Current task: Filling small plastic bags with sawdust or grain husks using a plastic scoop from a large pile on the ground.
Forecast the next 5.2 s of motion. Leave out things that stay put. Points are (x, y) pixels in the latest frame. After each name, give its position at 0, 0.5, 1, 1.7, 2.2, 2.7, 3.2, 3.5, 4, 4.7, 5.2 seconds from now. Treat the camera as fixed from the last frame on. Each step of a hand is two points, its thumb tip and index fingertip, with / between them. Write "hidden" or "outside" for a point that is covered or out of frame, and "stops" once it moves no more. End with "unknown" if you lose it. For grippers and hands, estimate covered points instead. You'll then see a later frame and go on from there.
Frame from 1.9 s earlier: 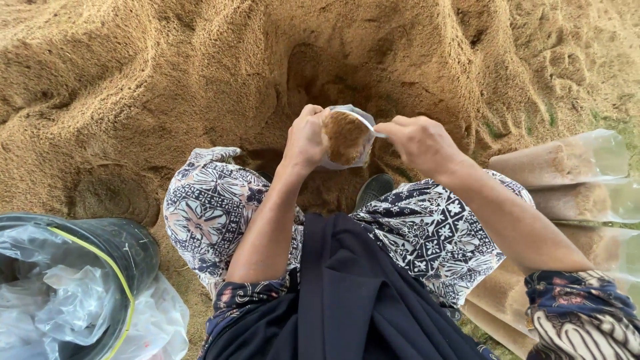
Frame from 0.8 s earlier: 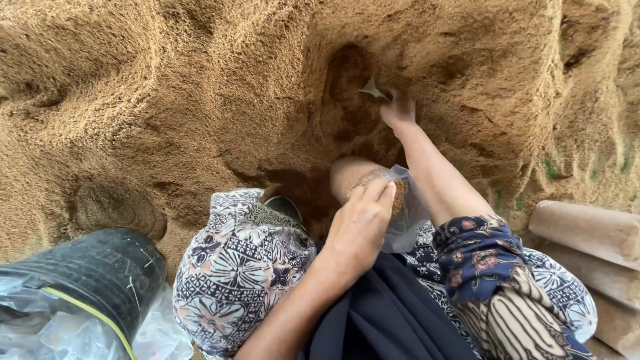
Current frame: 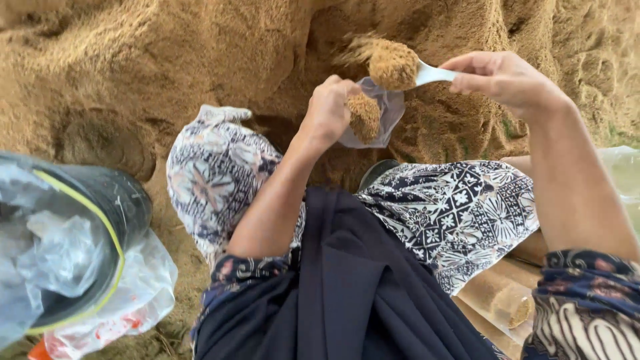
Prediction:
white plastic scoop: (420, 73) (379, 98) (359, 120) (357, 126) (369, 112) (362, 108) (407, 102) (394, 115) (395, 103) (391, 139) (362, 116)
clear plastic bag of sawdust: (368, 115) (359, 115) (366, 99) (369, 105) (367, 124) (364, 125) (368, 126) (369, 130) (372, 117) (375, 126) (365, 133)
left hand: (339, 106)/(360, 93) (348, 96)/(334, 83) (350, 102)/(346, 109) (354, 109)/(347, 116) (352, 101)/(352, 102) (353, 102)/(353, 103) (354, 98)/(359, 78) (363, 99)/(380, 92) (343, 103)/(347, 95) (349, 114)/(364, 104) (347, 116)/(369, 100)
right hand: (453, 87)/(442, 71) (412, 90)/(412, 93) (376, 106)/(383, 108) (375, 119)/(373, 118) (390, 113)/(390, 117) (377, 107)/(378, 110) (452, 112)/(445, 111) (399, 159)/(398, 148) (410, 131)/(407, 121) (414, 142)/(406, 141) (376, 128)/(370, 126)

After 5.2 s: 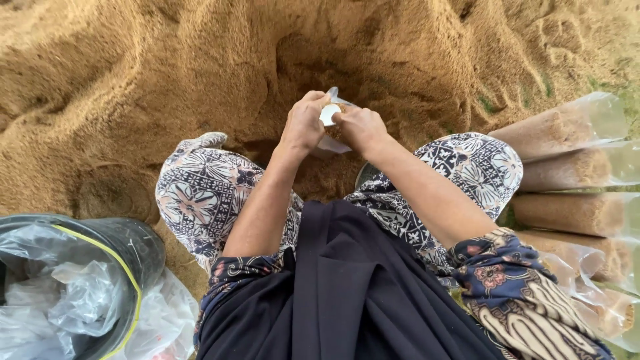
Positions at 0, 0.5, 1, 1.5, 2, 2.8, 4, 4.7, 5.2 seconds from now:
white plastic scoop: (332, 115) (333, 128) (382, 85) (352, 105) (344, 120) (347, 128) (334, 80) (333, 80) (398, 88)
clear plastic bag of sawdust: (334, 125) (338, 114) (342, 118) (332, 124) (335, 117) (342, 112) (324, 115) (331, 115) (334, 109)
left hand: (314, 114)/(330, 96) (317, 108)/(328, 89) (317, 107)/(333, 97) (313, 107)/(323, 103) (311, 107)/(316, 105) (316, 110)/(322, 96) (299, 128)/(307, 106) (307, 124)/(318, 103) (307, 111)/(315, 95)
right hand: (346, 123)/(341, 123) (349, 131)/(345, 131) (380, 115)/(374, 103) (365, 137)/(358, 131) (376, 130)/(359, 131) (370, 131)/(364, 128) (350, 103)/(353, 97) (344, 103)/(345, 97) (407, 97)/(406, 97)

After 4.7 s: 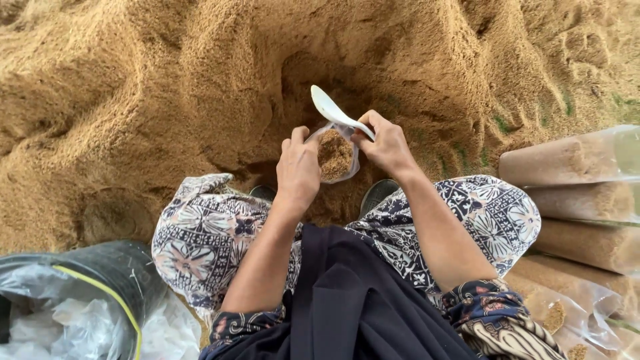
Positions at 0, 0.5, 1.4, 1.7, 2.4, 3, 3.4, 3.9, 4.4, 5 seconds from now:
white plastic scoop: (338, 114) (411, 100) (395, 81) (407, 62) (377, 138) (424, 82) (404, 121) (399, 84) (399, 83) (343, 149)
left hand: (308, 164)/(321, 139) (308, 153)/(318, 132) (311, 158)/(320, 140) (310, 161)/(319, 140) (310, 156)/(318, 129) (306, 165)/(313, 136) (318, 162)/(322, 134) (316, 155)/(324, 135) (288, 147)/(292, 137) (322, 149)/(310, 159)
right hand: (350, 140)/(351, 132) (419, 111)/(419, 109) (402, 87)/(398, 82) (413, 69)/(410, 60) (398, 146)/(388, 133) (448, 89)/(440, 86) (412, 135)/(416, 125) (403, 88)/(402, 83) (415, 96)/(410, 88) (360, 155)/(363, 151)

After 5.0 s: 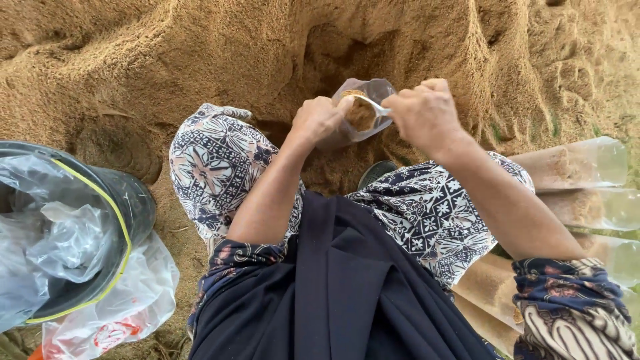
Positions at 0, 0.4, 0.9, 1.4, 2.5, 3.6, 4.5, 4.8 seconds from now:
white plastic scoop: (372, 104) (373, 102) (351, 116) (356, 119) (406, 94) (373, 80) (378, 113) (365, 114)
left hand: (352, 102)/(334, 117) (336, 111)/(331, 116) (329, 111)/(325, 118) (322, 114)/(323, 114) (330, 97)/(334, 82) (336, 103)/(336, 96) (333, 104)/(346, 77) (332, 107)/(346, 79)
right hand: (387, 111)/(391, 109) (395, 97)/(396, 97) (370, 118)/(371, 118) (376, 121)/(376, 122) (431, 111)/(421, 108) (381, 110)/(378, 105) (401, 120)/(393, 115) (385, 124)/(379, 122)

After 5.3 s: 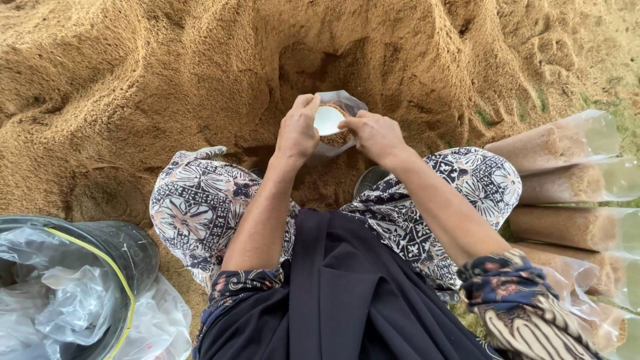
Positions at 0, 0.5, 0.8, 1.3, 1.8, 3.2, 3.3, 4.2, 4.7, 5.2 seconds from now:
white plastic scoop: (332, 121) (385, 68) (388, 113) (375, 85) (380, 73) (350, 112) (329, 116) (389, 61) (384, 59) (336, 95)
clear plastic bag of sawdust: (336, 122) (332, 121) (333, 120) (335, 124) (334, 124) (332, 116) (333, 114) (332, 115) (328, 110) (329, 109)
left hand: (305, 126)/(316, 95) (302, 127)/(307, 94) (303, 131)/(310, 97) (314, 128)/(319, 102) (308, 122)/(316, 103) (304, 117)/(310, 94) (307, 119)/(313, 93) (304, 114)/(315, 92) (304, 100)/(299, 87) (321, 108)/(306, 121)
right hand: (352, 127)/(347, 131) (410, 74)/(394, 60) (400, 125)/(397, 127) (378, 88)/(380, 82) (385, 77)/(384, 66) (362, 113)/(362, 112) (349, 123)/(347, 122) (391, 73)/(395, 66) (397, 73)/(397, 54) (358, 84)/(343, 89)

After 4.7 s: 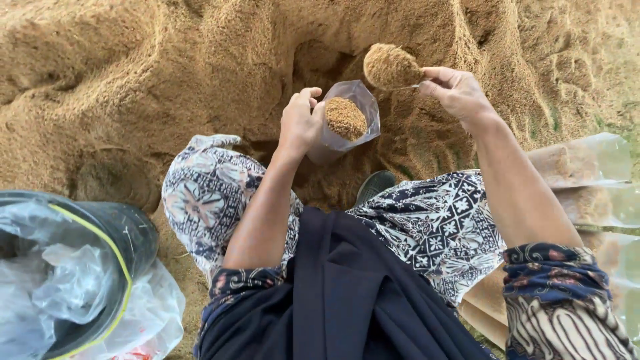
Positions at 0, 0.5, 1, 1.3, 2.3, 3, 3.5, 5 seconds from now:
white plastic scoop: (408, 74) (356, 107) (356, 126) (349, 123) (361, 107) (355, 108) (357, 107) (395, 98)
left hand: (321, 107)/(318, 93) (338, 117)/(320, 128) (323, 127)/(319, 133) (321, 126)/(318, 134) (315, 128)/(314, 132) (315, 100)/(316, 107) (310, 134)/(307, 129) (334, 102)/(334, 104)
right hand: (420, 90)/(421, 70) (380, 98)/(364, 102) (376, 123)/(368, 120) (369, 127)/(364, 124) (386, 114)/(373, 112) (365, 136)/(359, 136) (370, 134)/(365, 133) (403, 105)/(401, 109)

